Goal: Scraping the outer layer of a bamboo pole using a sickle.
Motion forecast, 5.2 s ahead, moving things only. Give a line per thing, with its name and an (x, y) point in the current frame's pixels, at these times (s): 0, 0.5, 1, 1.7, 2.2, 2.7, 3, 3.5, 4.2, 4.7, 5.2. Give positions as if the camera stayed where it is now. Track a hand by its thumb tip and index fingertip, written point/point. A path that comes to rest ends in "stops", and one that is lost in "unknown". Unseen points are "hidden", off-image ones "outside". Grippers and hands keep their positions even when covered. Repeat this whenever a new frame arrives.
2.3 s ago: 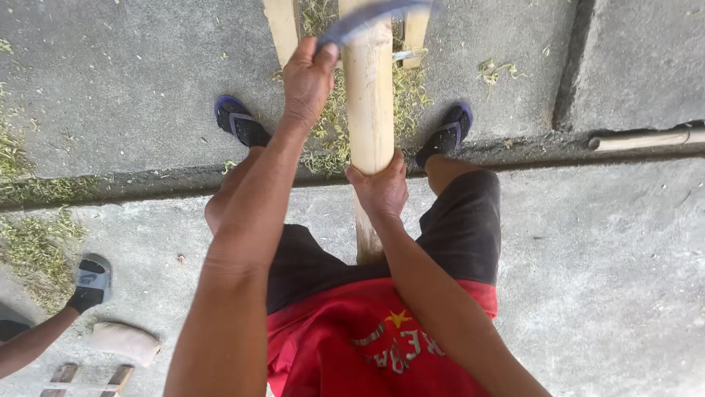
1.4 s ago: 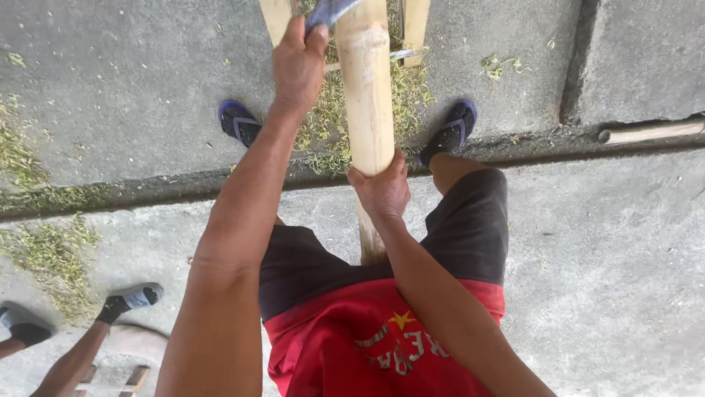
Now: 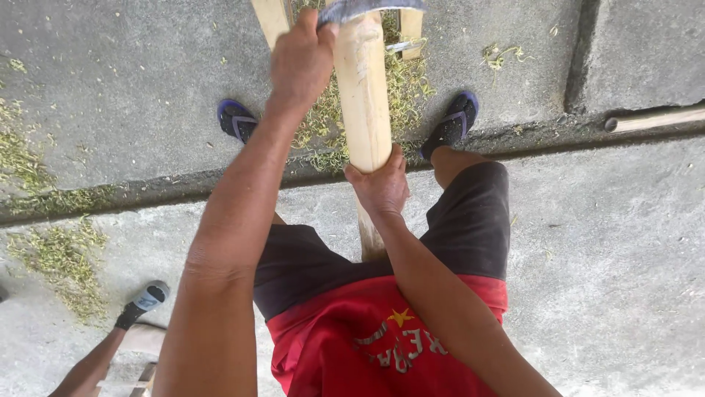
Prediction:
curved steel sickle: (350, 8) (335, 9) (359, 27) (275, 136) (296, 128) (261, 138) (297, 174) (315, 169) (327, 168) (336, 169) (342, 168)
thick pale bamboo pole: (365, 105) (363, 104) (343, 93) (338, 98) (336, 94) (341, 118) stops
left hand: (330, 23)/(324, 30) (325, 17)/(317, 9) (334, 67)/(335, 72) (274, 172)/(277, 176) (295, 159)/(295, 166) (271, 171)/(275, 177) (303, 214)/(299, 213) (311, 200)/(312, 204) (324, 194)/(323, 192) (333, 194)/(329, 193) (334, 196)/(333, 197)
right hand: (349, 170)/(397, 143) (347, 167)/(398, 141) (341, 176)/(385, 148) (344, 173)/(372, 142) (334, 171)/(387, 138) (409, 172)/(421, 146) (502, 197)/(504, 179) (501, 181)/(495, 169) (497, 178)/(493, 166) (492, 182)/(493, 174) (480, 176)/(477, 164)

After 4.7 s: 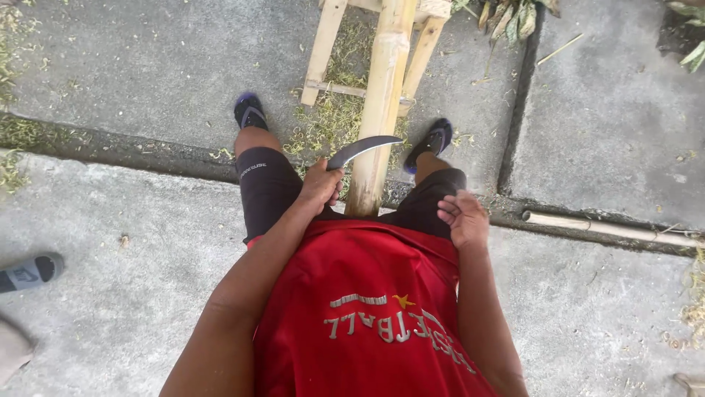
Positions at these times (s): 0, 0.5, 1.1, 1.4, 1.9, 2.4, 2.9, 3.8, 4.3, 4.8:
curved steel sickle: (352, 150) (357, 151) (356, 143) (355, 142) (373, 79) (371, 68) (370, 67) (367, 66) (358, 67) (358, 79)
left hand: (343, 170)/(338, 171) (343, 171)/(340, 175) (335, 158)/(333, 157) (335, 153)/(329, 155) (362, 77)/(353, 89) (365, 65)/(357, 67) (364, 65)/(354, 74) (350, 73)/(344, 80) (342, 79)/(332, 90) (343, 93)/(330, 100)
right hand: (461, 195)/(461, 192) (453, 188)/(451, 183) (432, 170)/(434, 163) (385, 146)/(394, 124) (398, 85)/(402, 86) (400, 71)/(406, 72) (403, 71)/(406, 77) (398, 67)/(402, 65) (397, 65)/(396, 64) (394, 76)/(397, 76)

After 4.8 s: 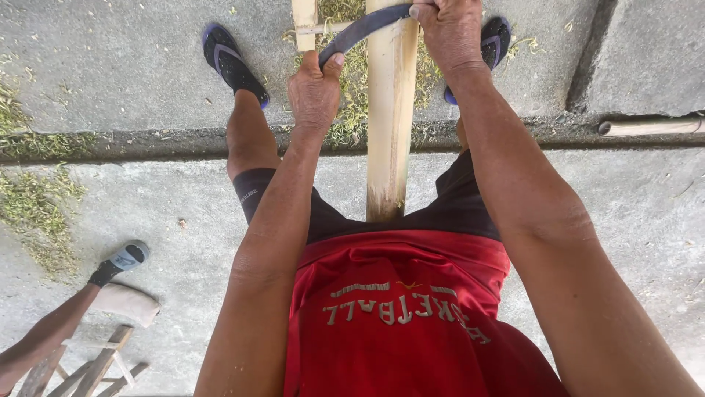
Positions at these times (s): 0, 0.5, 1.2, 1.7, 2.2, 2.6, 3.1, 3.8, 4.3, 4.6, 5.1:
curved steel sickle: (359, 29) (356, 81) (372, 139) (356, 76) (353, 17) (360, 122) (357, 16) (349, 26) (361, 134) (349, 26) (352, 24)
left hand: (341, 57)/(326, 70) (340, 101)/(328, 110) (354, 153)/(342, 146) (337, 97)/(333, 106) (331, 37)/(320, 50) (339, 128)/(324, 139) (335, 42)/(324, 57) (329, 50)/(320, 65) (340, 144)/(325, 153) (324, 49)/(319, 63) (332, 49)/(330, 60)
right hand: (413, 10)/(417, 11) (411, 58)/(413, 67) (416, 136)/(421, 137) (406, 57)/(409, 64) unknown

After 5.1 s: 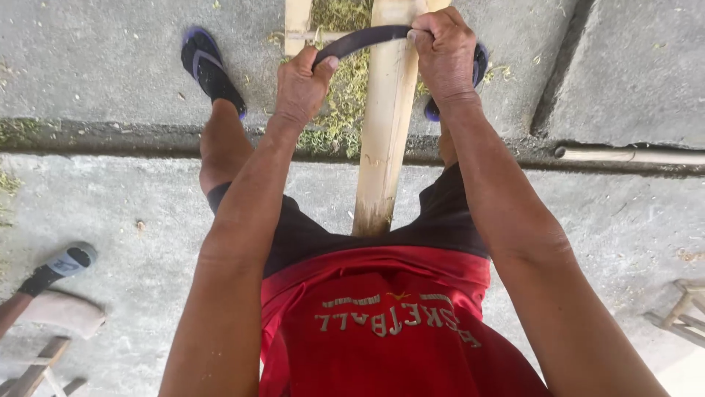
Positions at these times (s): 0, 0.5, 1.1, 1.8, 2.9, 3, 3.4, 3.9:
curved steel sickle: (356, 41) (356, 100) (353, 79) (351, 86) (349, 37) (352, 69) (354, 35) (353, 47)
left hand: (333, 62)/(330, 72) (335, 113)/(329, 119) (330, 96)/(319, 109) (328, 103)/(318, 113) (328, 59)/(327, 70) (326, 83)/(322, 93) (331, 60)/(325, 73) (333, 69)/(324, 84)
right hand: (415, 31)/(416, 36) (408, 97)/(412, 98) (412, 71)/(413, 77) (412, 78)/(412, 84) (417, 22)/(412, 31) (415, 56)/(410, 63) (422, 21)/(417, 32) (424, 39)/(421, 44)

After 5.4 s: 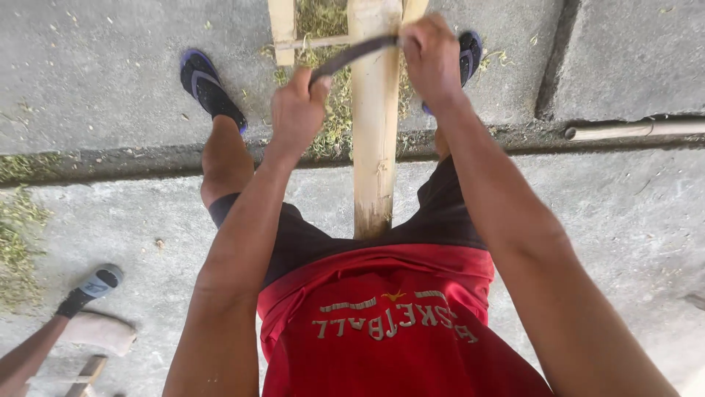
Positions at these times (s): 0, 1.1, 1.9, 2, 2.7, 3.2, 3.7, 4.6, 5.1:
curved steel sickle: (349, 54) (351, 148) (347, 144) (339, 135) (342, 144) (344, 136) (338, 129) (341, 102) (346, 90)
left hand: (326, 82)/(319, 93) (332, 162)/(320, 167) (325, 157)/(314, 166) (322, 147)/(314, 154) (321, 154)/(312, 152) (323, 148)/(313, 153) (323, 149)/(314, 150) (321, 122)/(314, 132) (323, 109)/(315, 119)
right hand: (410, 35)/(407, 47) (401, 134)/(401, 136) (395, 132)/(397, 134) (393, 119)/(395, 124) (393, 125)/(393, 127) (393, 117)/(394, 120) (389, 113)/(389, 112) (393, 85)/(392, 89) (412, 72)/(407, 85)

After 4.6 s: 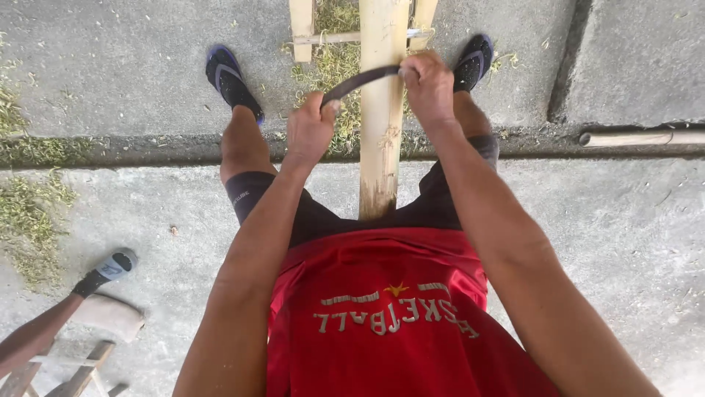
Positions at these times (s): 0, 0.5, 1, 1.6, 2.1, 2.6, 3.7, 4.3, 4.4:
curved steel sickle: (354, 83) (358, 71) (360, 62) (307, 41) (286, 134) (301, 129) (300, 132) (324, 103) (354, 102)
left hand: (333, 102)/(326, 113) (335, 89)/(327, 99) (339, 80)/(333, 91) (308, 87)/(308, 93) (302, 167)/(298, 164) (308, 160)/(308, 156) (313, 162)/(308, 153) (328, 142)/(327, 134) (342, 128)/(343, 118)
right hand: (406, 67)/(405, 71) (426, 54)/(420, 67) (429, 43)/(424, 54) (391, 36)/outside (384, 117)/(384, 109) (435, 108)/(439, 96) (430, 114)/(427, 117) (430, 84)/(433, 77) (429, 65)/(426, 65)

